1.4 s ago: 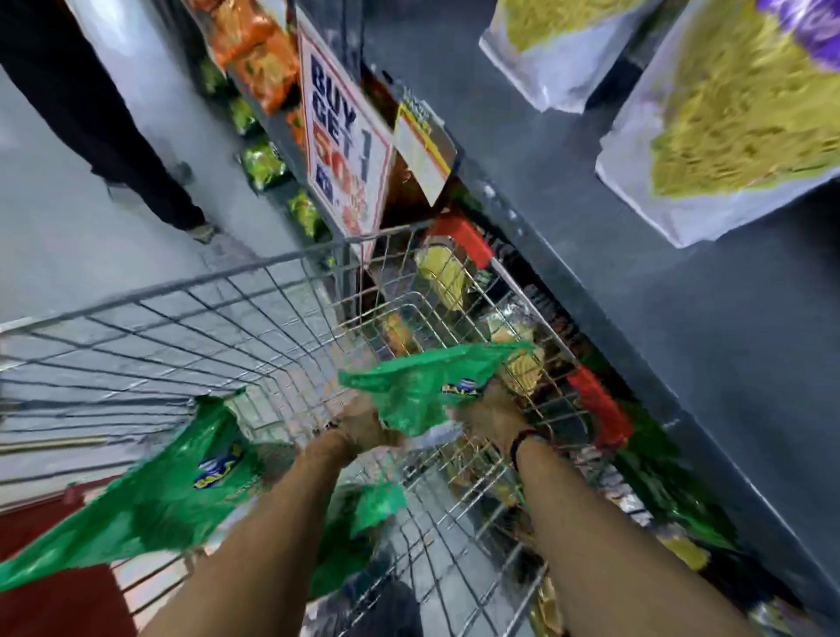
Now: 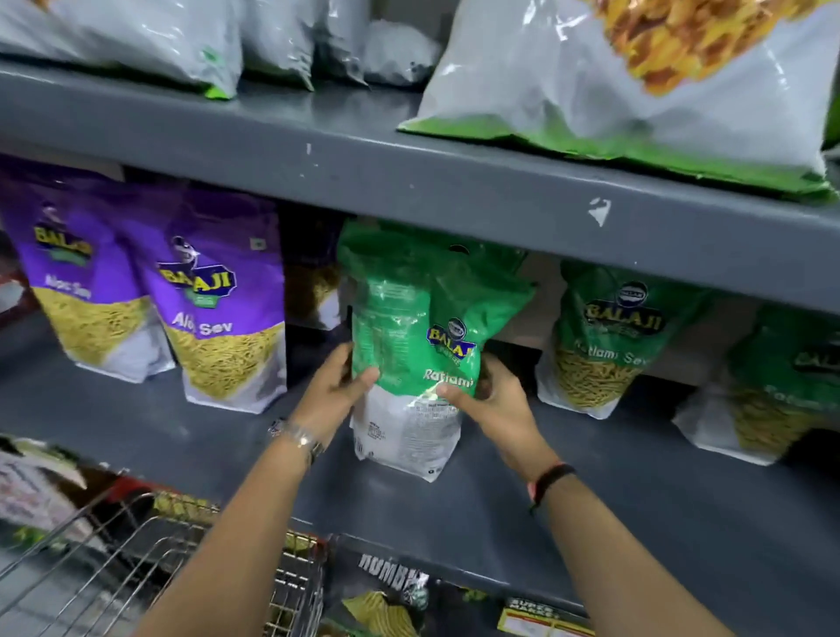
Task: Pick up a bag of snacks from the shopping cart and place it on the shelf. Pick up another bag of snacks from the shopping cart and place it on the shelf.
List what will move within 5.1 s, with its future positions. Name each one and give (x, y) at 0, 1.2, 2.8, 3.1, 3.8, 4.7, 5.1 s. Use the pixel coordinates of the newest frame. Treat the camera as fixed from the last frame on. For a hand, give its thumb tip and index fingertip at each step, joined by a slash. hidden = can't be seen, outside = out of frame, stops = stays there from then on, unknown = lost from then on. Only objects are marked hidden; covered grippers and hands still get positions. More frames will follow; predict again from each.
green Balaji Ratlami Sev bag: (417, 355) (406, 339) hidden hidden (416, 347) stops
green Balaji Ratlami Sev bag: hidden hidden hidden outside (186, 600) (622, 419) (610, 436)
left hand: (382, 375)/(379, 343) (347, 420)/(351, 401) unknown
right hand: (430, 392)/(447, 358) (428, 441)/(472, 364) unknown

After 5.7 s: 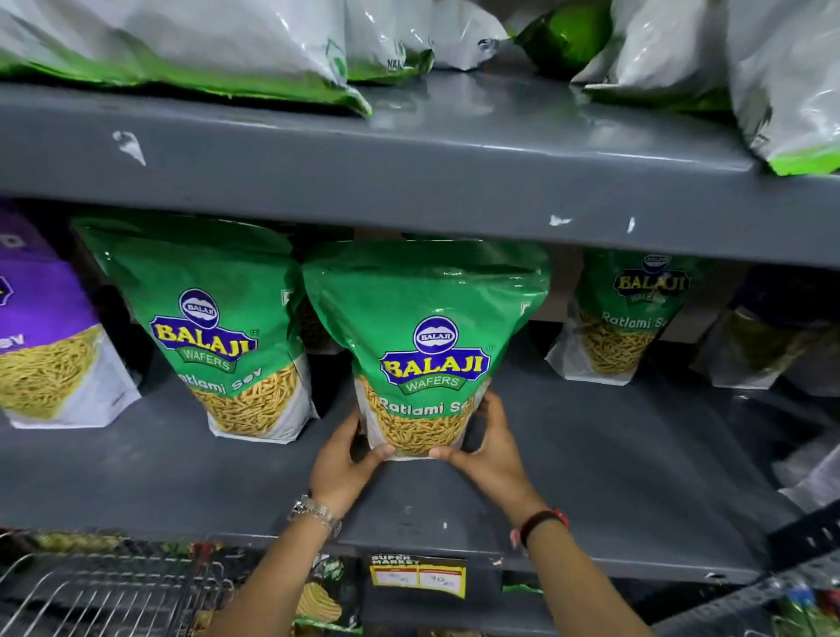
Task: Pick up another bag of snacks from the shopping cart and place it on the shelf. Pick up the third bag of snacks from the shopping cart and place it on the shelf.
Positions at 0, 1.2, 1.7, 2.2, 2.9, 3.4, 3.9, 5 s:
green Balaji Ratlami Sev bag: (424, 348) hidden hidden (390, 348) stops
green Balaji Ratlami Sev bag: outside outside outside outside (721, 417) (691, 391) (671, 379) (713, 383)
left hand: (396, 446)/(371, 397) outside outside outside (667, 506)/(591, 403) (550, 420)/(531, 384) (627, 474)/(565, 402) (636, 498)/(580, 425)
right hand: (431, 452)/(459, 398) outside outside outside (653, 498)/(677, 434) (706, 467)/(676, 432) (710, 506)/(663, 468) (673, 497)/(728, 457)

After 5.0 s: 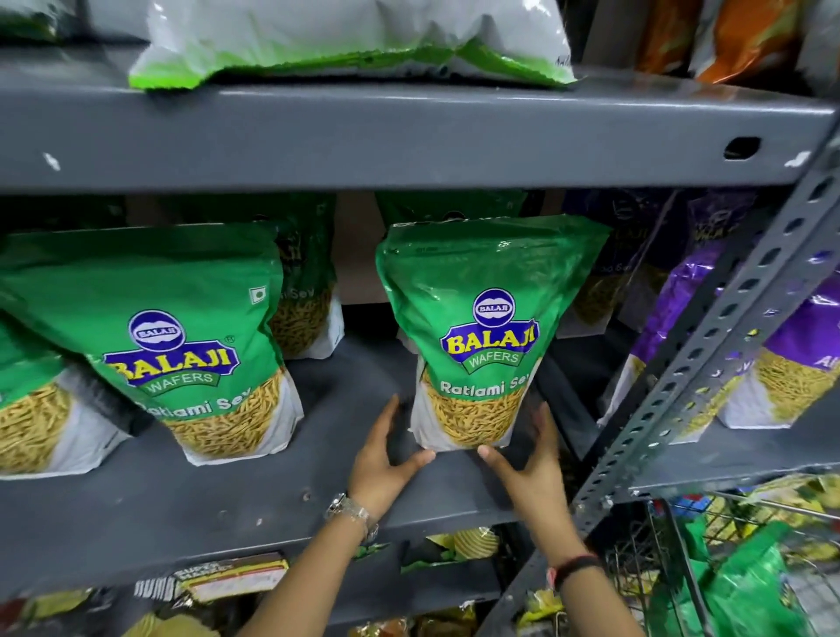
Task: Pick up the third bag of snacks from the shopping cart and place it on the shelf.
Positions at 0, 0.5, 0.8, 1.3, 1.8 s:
green Balaji Ratlami Sev bag: (39, 407) (39, 407) (39, 407) (39, 407) outside
green Balaji Ratlami Sev bag: (177, 348) (194, 343) (240, 352) stops
left hand: (442, 454)/(402, 395) (209, 459)/(157, 402) (248, 462)/(222, 413) (184, 474)/(144, 445) (3, 465)/outside
right hand: (484, 447)/(532, 400) (256, 460)/(296, 377) (289, 457)/(317, 398) (281, 507)/(286, 497) (32, 480)/(122, 390)

